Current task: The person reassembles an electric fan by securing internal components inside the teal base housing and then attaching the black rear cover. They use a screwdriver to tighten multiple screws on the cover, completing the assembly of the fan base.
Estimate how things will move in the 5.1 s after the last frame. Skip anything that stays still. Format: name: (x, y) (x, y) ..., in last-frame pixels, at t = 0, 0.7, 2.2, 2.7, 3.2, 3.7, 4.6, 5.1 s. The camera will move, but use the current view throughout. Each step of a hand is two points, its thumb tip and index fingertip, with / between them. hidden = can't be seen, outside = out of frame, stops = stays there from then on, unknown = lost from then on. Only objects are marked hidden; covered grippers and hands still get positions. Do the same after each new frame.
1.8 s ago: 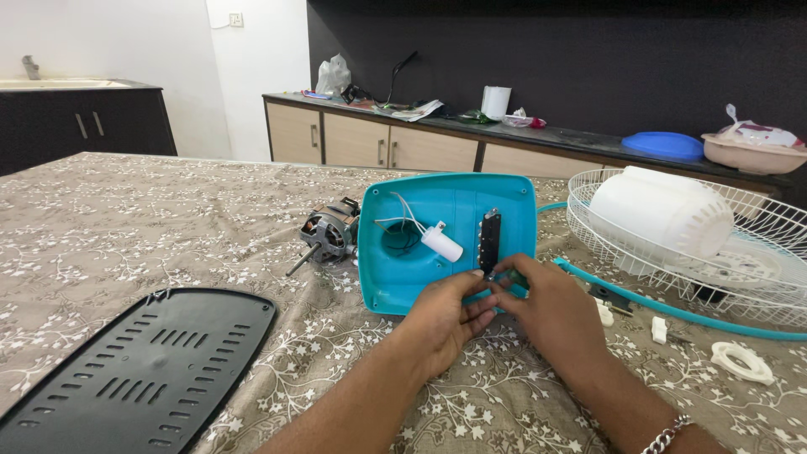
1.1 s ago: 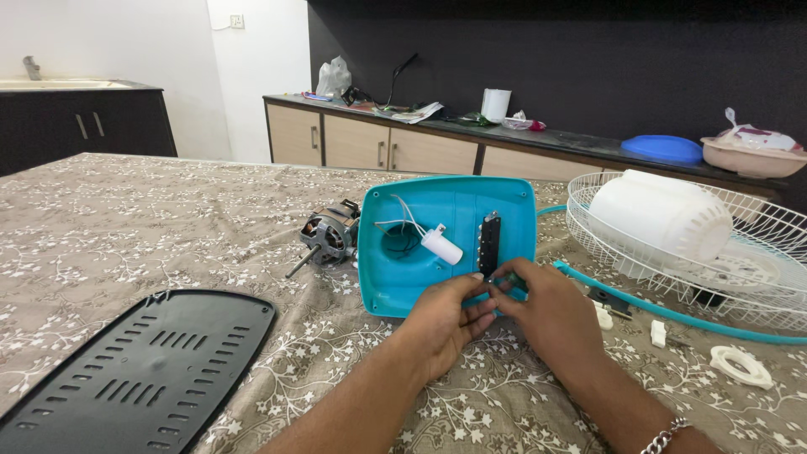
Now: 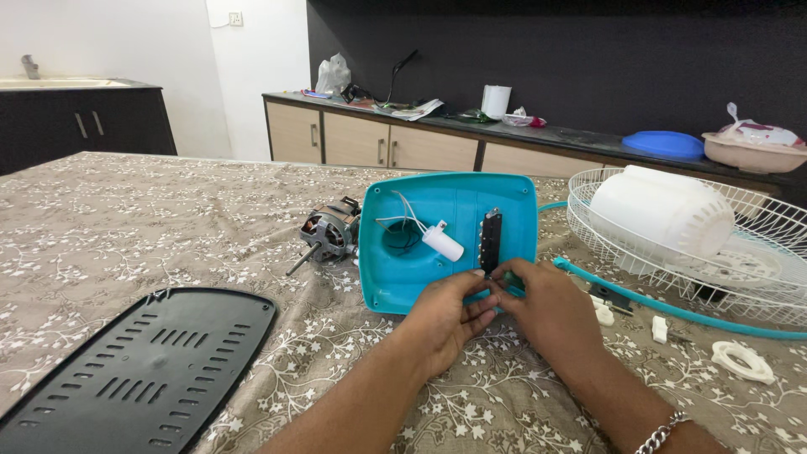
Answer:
green-handled screwdriver: (511, 282) (508, 282) (504, 284) (504, 284) (504, 283) (505, 284) (549, 272) (540, 276)
left hand: (477, 274)/(488, 276) (477, 274)/(487, 276) (477, 273)/(487, 277) (478, 273)/(488, 278) (479, 274)/(488, 278) (477, 274)/(488, 277) (650, 83)/outside unknown
right hand: (493, 291)/(499, 276) (493, 289)/(503, 278) (489, 283)/(501, 283) (489, 283)/(502, 281) (487, 282)/(503, 282) (489, 281)/(500, 282) (535, 268)/(529, 260) (527, 272)/(522, 265)

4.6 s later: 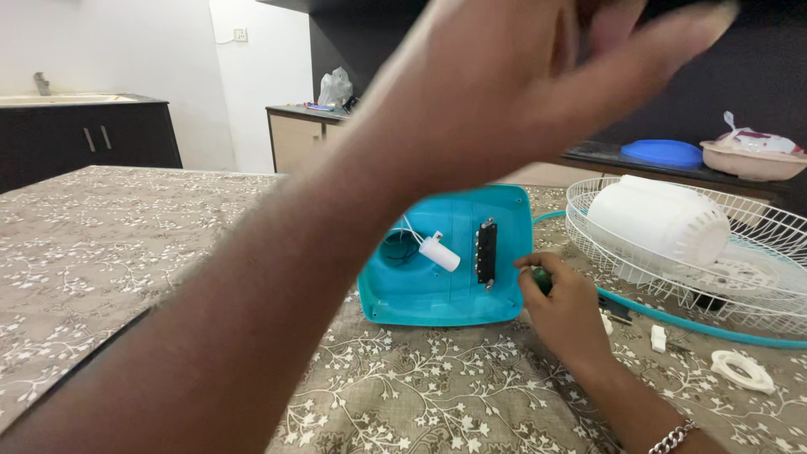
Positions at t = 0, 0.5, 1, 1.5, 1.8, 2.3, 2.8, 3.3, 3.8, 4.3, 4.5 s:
green-handled screwdriver: (540, 277) (532, 281) (535, 273) (527, 301) (518, 318) (508, 307) (502, 308) (502, 302) stops
right hand: (526, 274)/(521, 266) (518, 278)/(514, 271) (556, 241)/(543, 272) (525, 286)/(525, 291) (513, 307)/(496, 315) (520, 322)/(506, 335) (512, 321)/(508, 335) (516, 316)/(527, 326) (508, 308)/(518, 318) (498, 306)/(502, 316) (504, 307)/(509, 317)

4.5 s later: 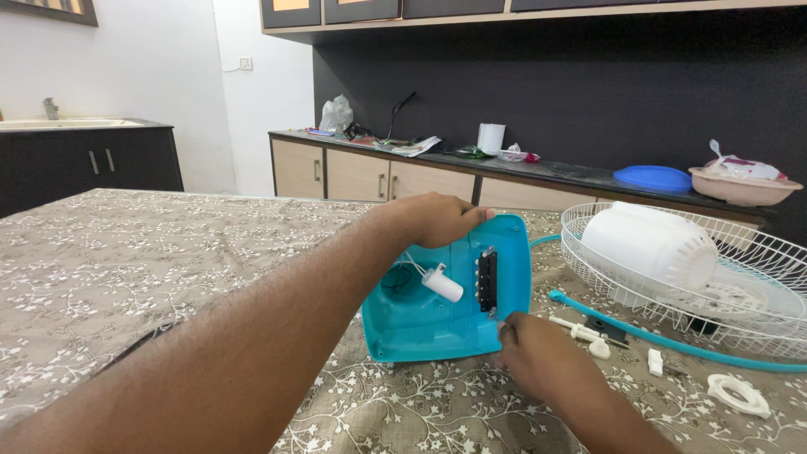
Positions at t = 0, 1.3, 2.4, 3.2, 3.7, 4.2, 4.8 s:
teal fan base housing: (448, 288) (448, 286) (448, 289) (445, 286) (443, 285) (444, 286) (429, 284)
green-handled screwdriver: (499, 323) (529, 356) (496, 322) (522, 356) (488, 320) (530, 360) (505, 342)
left hand: (490, 210)/(473, 217) (491, 211)/(472, 215) (490, 212)/(471, 214) (488, 211)/(468, 212) (488, 213)/(468, 210) (489, 216)/(469, 212) (467, 185)/(455, 186)
right hand: (504, 330)/(510, 340) (501, 318)/(494, 340) (502, 337)/(515, 341) (497, 319)/(501, 330) (496, 319)/(488, 333) (491, 314)/(492, 316) (495, 347)/(487, 338)

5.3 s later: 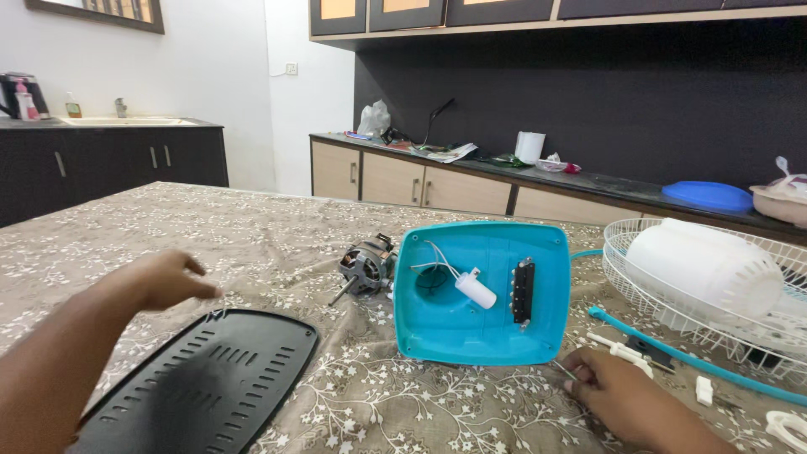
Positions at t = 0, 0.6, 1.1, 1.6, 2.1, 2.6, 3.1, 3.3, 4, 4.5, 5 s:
black vented cover: (208, 382) (210, 381) (232, 399) (406, 418) (444, 410) (439, 419) (472, 348) (487, 332) (515, 284) (355, 269) (264, 356)
green-handled screwdriver: (570, 375) (575, 391) (595, 399) (625, 413) (681, 437) stops
bunch of small silver screws: (217, 314) (217, 314) (283, 334) (462, 369) (499, 343) (507, 365) (543, 347) (518, 386) (553, 360) hidden hidden
left hand: (224, 292)/(205, 278) (163, 342)/(159, 348) (225, 347)/(230, 353) (399, 369)/(401, 362) (448, 340)/(446, 336) (460, 345)/(460, 339) (524, 298)/(535, 288) (572, 279)/(584, 272) (583, 239)/(599, 236) (372, 191)/(374, 182) (286, 292)/(292, 287)
right hand: (566, 385)/(568, 372) (576, 400)/(578, 388) (600, 402)/(600, 386) (509, 376)/(496, 363) (498, 347)/(493, 342) (536, 316)/(507, 332) (549, 344)/(537, 344) (543, 342)/(542, 343) (558, 348)/(542, 340) (513, 318)/(518, 342) (466, 404)/(478, 404)

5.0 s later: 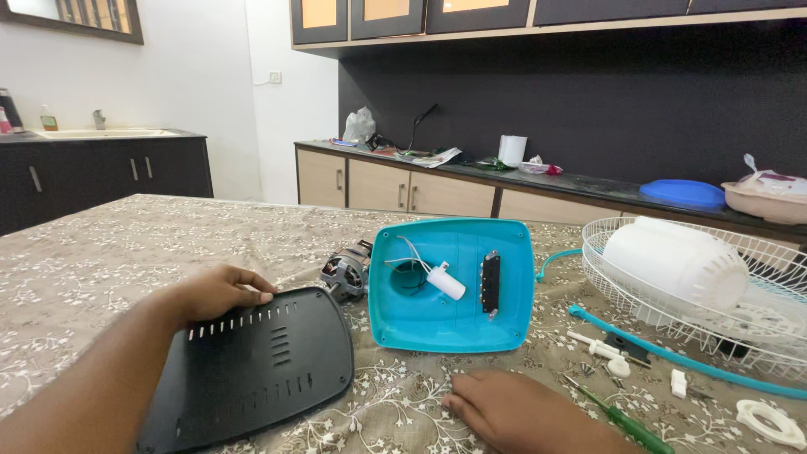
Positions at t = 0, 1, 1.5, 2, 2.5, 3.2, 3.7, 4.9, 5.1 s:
teal fan base housing: (451, 285) (451, 285) (451, 285) (451, 285) (451, 285) (451, 285) (451, 285) (392, 363) hidden
black vented cover: (246, 366) (254, 377) (254, 378) (243, 375) (303, 247) (463, 222) (460, 277) (456, 296) (452, 299)
left hand: (268, 300)/(273, 295) (266, 303)/(255, 311) (269, 305)/(257, 314) (274, 306)/(257, 315) (290, 192)/(287, 191) (430, 274)/(421, 231) (371, 279)/(373, 271) (386, 297)/(374, 277) (384, 247)/(377, 259)
right hand: (448, 402)/(460, 402) (547, 290)/(556, 330) (537, 314)/(550, 337) (565, 270)/(546, 303) (563, 253)/(535, 289) (558, 239)/(541, 231) (543, 262)/(542, 245) (531, 265)/(519, 269) (539, 262)/(524, 266)

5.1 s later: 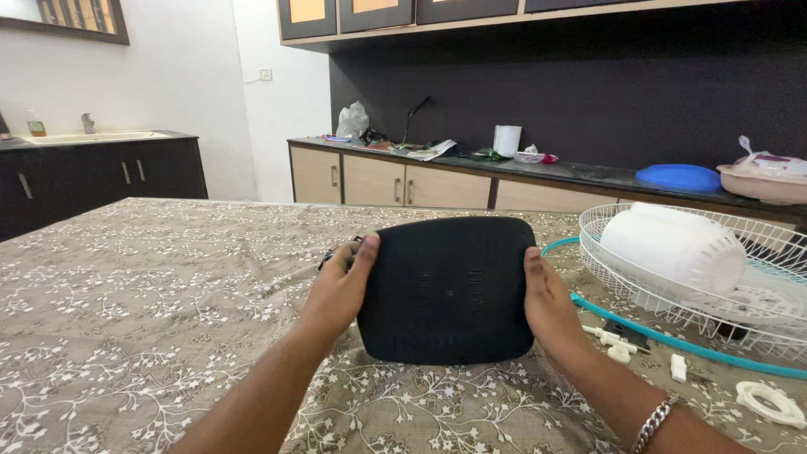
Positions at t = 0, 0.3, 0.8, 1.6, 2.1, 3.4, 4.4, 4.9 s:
single small silver screw: hidden hidden hidden hidden hidden (542, 352) (522, 243) (519, 235)
left hand: (376, 241)/(371, 253) (379, 219)/(380, 249) (408, 294)/(376, 271) (396, 284)/(367, 257) (402, 236)/(395, 232) (520, 257)/(495, 225) (514, 254)/(490, 217) (513, 263)/(489, 221)
right hand: (533, 251)/(518, 256) (529, 250)/(511, 261) (498, 292)/(510, 272) (512, 293)/(520, 280) (519, 265)/(514, 258) (550, 354)/(556, 358) (536, 239)/(525, 239) (532, 233)/(523, 235)

